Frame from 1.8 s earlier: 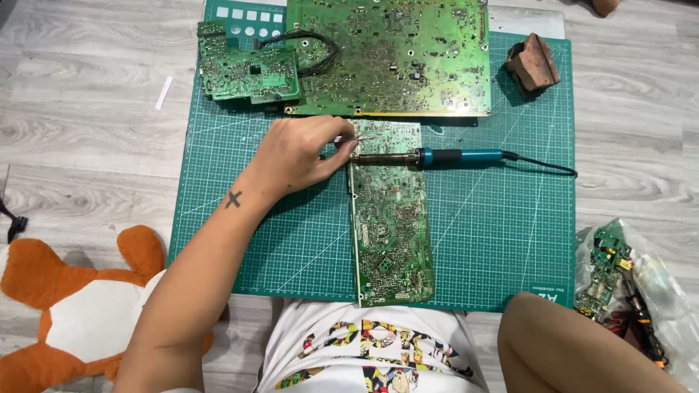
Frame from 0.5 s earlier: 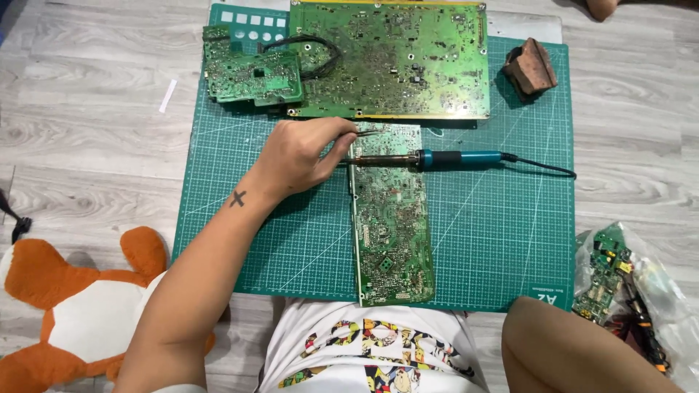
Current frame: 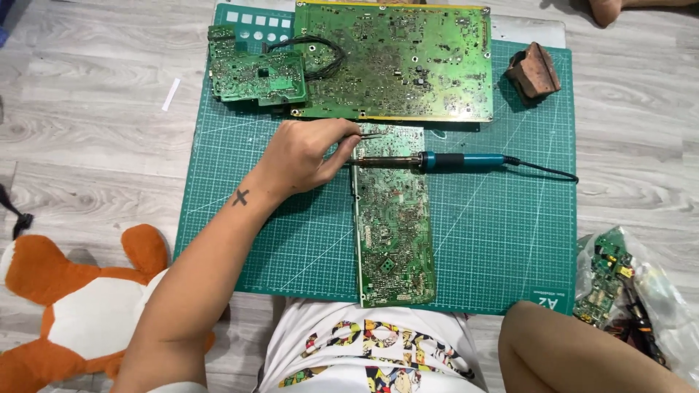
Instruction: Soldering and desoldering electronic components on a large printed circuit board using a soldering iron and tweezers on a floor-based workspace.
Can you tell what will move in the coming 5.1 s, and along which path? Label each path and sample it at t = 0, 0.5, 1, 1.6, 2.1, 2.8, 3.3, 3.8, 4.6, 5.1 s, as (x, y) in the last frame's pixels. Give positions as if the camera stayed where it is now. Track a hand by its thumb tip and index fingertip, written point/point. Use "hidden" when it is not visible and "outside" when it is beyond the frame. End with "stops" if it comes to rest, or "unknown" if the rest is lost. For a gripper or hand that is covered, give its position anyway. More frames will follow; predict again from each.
teal-handled soldering iron: (435, 163) (435, 163) (453, 140) (475, 134) (470, 157) (480, 144) stops
silver tweezers: (358, 135) (348, 150) (349, 144) (350, 154) (356, 150) (376, 163) (378, 164) (377, 161) (376, 163) (362, 156)
left hand: (356, 134)/(356, 135) (352, 151)/(352, 147) (350, 147)/(354, 142) (350, 156)/(352, 152) (354, 156)/(358, 147) (365, 170)/(369, 164) (367, 168)/(368, 166) (372, 167)/(368, 166) (369, 167)/(372, 165) (355, 160)/(355, 159)

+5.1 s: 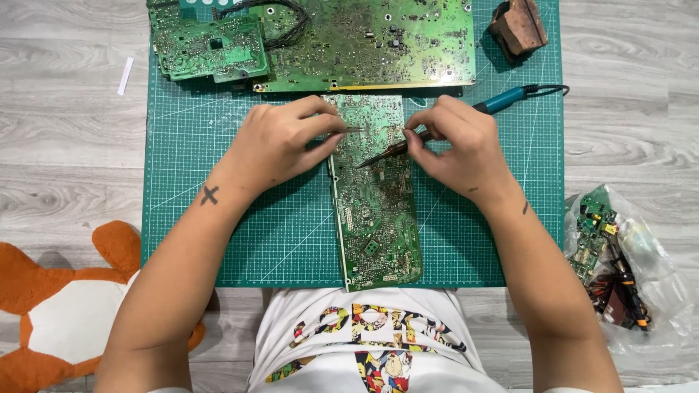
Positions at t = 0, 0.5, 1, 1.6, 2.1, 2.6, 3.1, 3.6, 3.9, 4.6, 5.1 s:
silver tweezers: (341, 131) (320, 124) (309, 128) stops
left hand: (336, 130)/(336, 130) (325, 125)/(322, 114) (371, 145)/(374, 140) (368, 151)/(368, 153) (364, 157)/(371, 155) (375, 154)/(377, 154) (377, 153)/(377, 154) (385, 165)/(387, 154) (386, 158)/(392, 152) (375, 161)/(382, 174) (381, 157)/(383, 150)
right hand: (411, 129)/(409, 127) (410, 130)/(410, 130) (399, 143)/(398, 147) (395, 144)/(394, 146) (391, 145)/(394, 145) (395, 147)/(391, 146) (394, 146)/(393, 148) (397, 150)/(401, 154) (401, 150)/(400, 149) (386, 153)/(396, 159) (398, 146)/(398, 146)

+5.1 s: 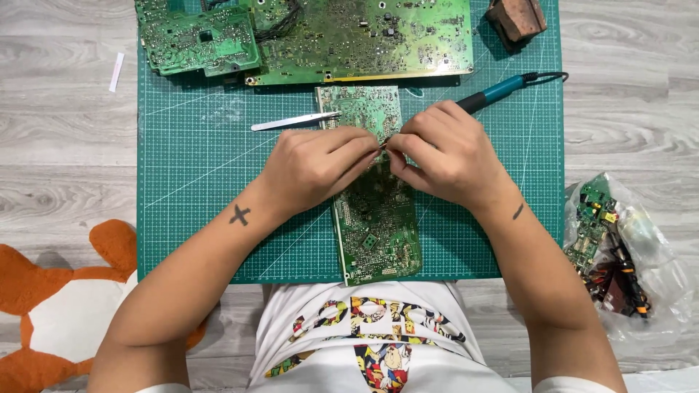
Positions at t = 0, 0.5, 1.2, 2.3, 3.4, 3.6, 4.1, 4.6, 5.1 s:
left hand: (375, 150)/(377, 142) (372, 144)/(375, 143) (370, 155)/(379, 156) (364, 152)/(374, 163) (376, 146)/(379, 138) (376, 150)/(374, 142) (373, 148)/(372, 138) (370, 144)/(368, 132) (368, 144)/(371, 125)

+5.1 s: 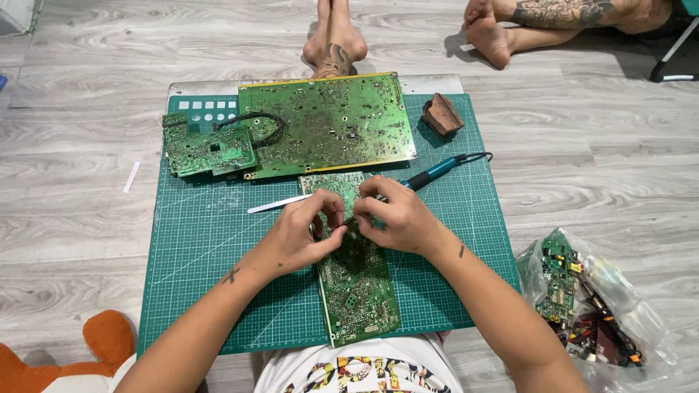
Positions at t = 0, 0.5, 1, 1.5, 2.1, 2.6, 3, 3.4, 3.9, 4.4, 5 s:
left hand: (342, 227)/(341, 212) (342, 226)/(341, 214) (338, 222)/(330, 211) (345, 217)/(340, 201) (338, 210)/(341, 207) (333, 203)/(338, 196) (332, 203)/(336, 197) (332, 205)/(336, 204) (333, 204)/(335, 193) (343, 217)/(328, 217) (342, 219)/(329, 214)
right hand: (357, 214)/(357, 212) (350, 219)/(352, 218) (355, 210)/(352, 209) (363, 199)/(361, 199) (362, 199)/(360, 199) (371, 192)/(369, 192) (369, 194)/(368, 194) (373, 186)/(368, 187) (370, 191)/(368, 191) (354, 209)/(351, 208) (356, 211)/(353, 209)

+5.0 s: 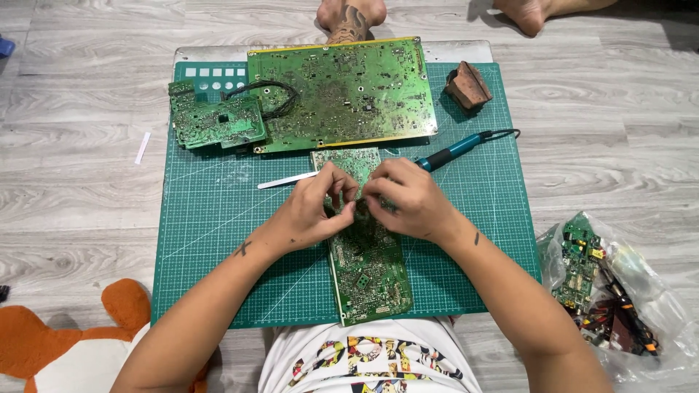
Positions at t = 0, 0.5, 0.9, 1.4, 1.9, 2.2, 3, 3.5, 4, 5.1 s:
teal-handled soldering iron: (429, 163) (429, 163) (429, 163) (429, 163) (429, 163) (429, 163) (429, 163) (429, 163) (429, 163) (404, 171)
left hand: (353, 202)/(340, 196) (349, 199)/(336, 191) (352, 198)/(352, 185) (353, 196)/(356, 201) (348, 196)/(351, 204) (345, 196)/(346, 203) (353, 204)/(361, 201) (346, 185)/(349, 181) (345, 187)/(348, 182) (343, 191)/(346, 186)
right hand: (368, 193)/(365, 192) (384, 179)/(381, 178) (382, 179)/(380, 179) (376, 185)/(371, 186) (386, 175)/(375, 179) (379, 179)/(375, 180) (371, 182)/(361, 171) (367, 195)/(362, 183) (366, 192)/(364, 191) (387, 190)/(383, 174)

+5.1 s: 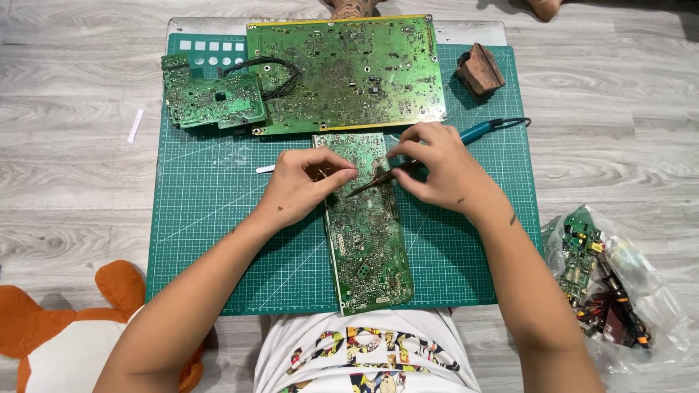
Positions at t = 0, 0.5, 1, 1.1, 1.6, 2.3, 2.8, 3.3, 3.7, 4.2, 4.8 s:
teal-handled soldering iron: (421, 156) (421, 163) (426, 168) (425, 170) (435, 173) (446, 175) (449, 174) (450, 175) (447, 170) (443, 169) (443, 166)
left hand: (349, 174)/(353, 168) (330, 149)/(335, 144) (342, 160)/(344, 159) (344, 163)/(346, 162) (345, 169)/(350, 168) (350, 174)/(355, 171) (351, 173)/(358, 168) (346, 170)/(351, 168) (347, 176)/(351, 172) stops
right hand: (396, 174)/(392, 157) (398, 170)/(396, 161) (385, 173)/(381, 161) (386, 175)/(380, 162) (378, 177)/(363, 161) (380, 178)/(366, 168) (379, 176)/(367, 167) (374, 180)/(365, 172) (368, 186)/(366, 179) (359, 190)/(360, 174) (357, 189)/(361, 175)

